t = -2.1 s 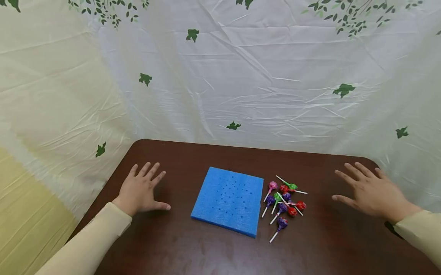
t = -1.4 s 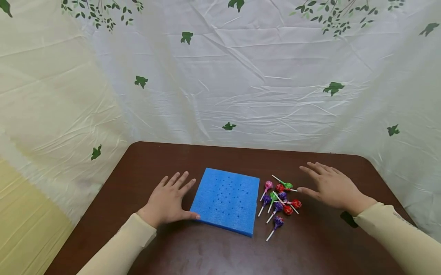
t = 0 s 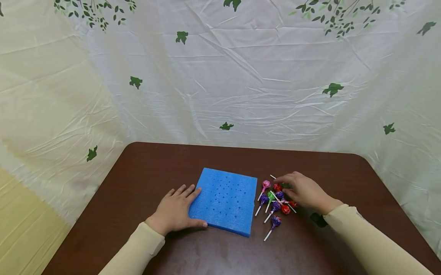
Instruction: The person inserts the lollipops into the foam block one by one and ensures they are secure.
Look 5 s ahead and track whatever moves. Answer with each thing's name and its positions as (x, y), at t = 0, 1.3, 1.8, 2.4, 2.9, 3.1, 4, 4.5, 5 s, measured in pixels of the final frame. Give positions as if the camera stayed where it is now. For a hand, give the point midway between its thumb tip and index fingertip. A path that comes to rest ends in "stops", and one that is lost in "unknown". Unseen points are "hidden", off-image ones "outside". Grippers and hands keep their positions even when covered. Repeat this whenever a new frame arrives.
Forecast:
red lollipop: (277, 188) (274, 183) (266, 178) (258, 175) (252, 177) (249, 177) (241, 170) (237, 171) (236, 171)
right hand: (285, 185) (279, 182) (271, 178) (262, 173) (256, 174) (254, 173) (247, 166) (243, 167) (242, 168)

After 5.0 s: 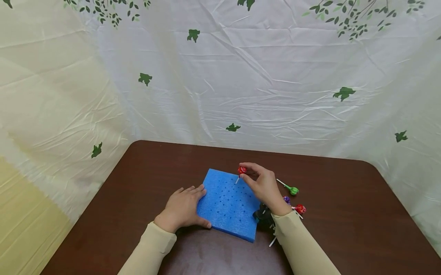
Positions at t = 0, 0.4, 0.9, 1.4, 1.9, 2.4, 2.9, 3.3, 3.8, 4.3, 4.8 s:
right hand: (247, 169) (245, 171) (244, 171) (243, 173) (243, 174) (244, 173) (256, 168) (276, 170) (295, 180) (296, 188) (297, 189)

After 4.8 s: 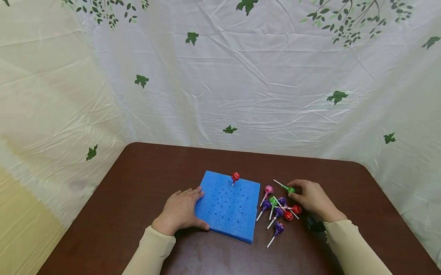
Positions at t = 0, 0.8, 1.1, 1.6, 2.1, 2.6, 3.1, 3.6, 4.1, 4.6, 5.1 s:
green lollipop: (288, 189) (283, 176) (278, 171) (264, 172) (253, 174) (242, 176) (228, 182) (224, 183) stops
right hand: (293, 189) (289, 177) (285, 172) (272, 171) (261, 173) (250, 174) (236, 178) (231, 179) (230, 181) stops

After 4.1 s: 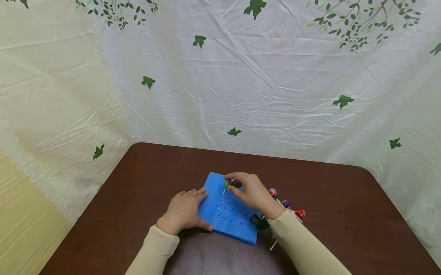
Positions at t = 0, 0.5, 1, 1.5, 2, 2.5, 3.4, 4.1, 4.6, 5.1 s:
right hand: (233, 182) (232, 183) (231, 183) (231, 183) (231, 184) (233, 185) (280, 181) (277, 189) stops

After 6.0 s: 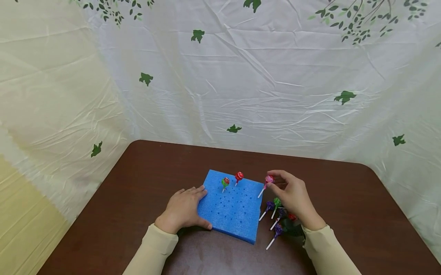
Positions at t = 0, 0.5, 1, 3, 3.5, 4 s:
pink lollipop: (267, 183) (261, 182) (254, 179) (250, 181) stops
right hand: (274, 179) (268, 177) (261, 174) (256, 178) stops

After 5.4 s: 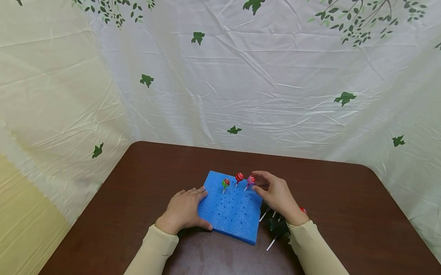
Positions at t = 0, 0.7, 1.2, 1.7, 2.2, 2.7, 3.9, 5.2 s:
purple lollipop: hidden (269, 209) (269, 209) (269, 209) (269, 209) (268, 209) (269, 197) (243, 185)
right hand: (259, 179) (276, 177) (279, 190) (275, 197) (276, 200) (274, 203) (274, 194) (248, 181)

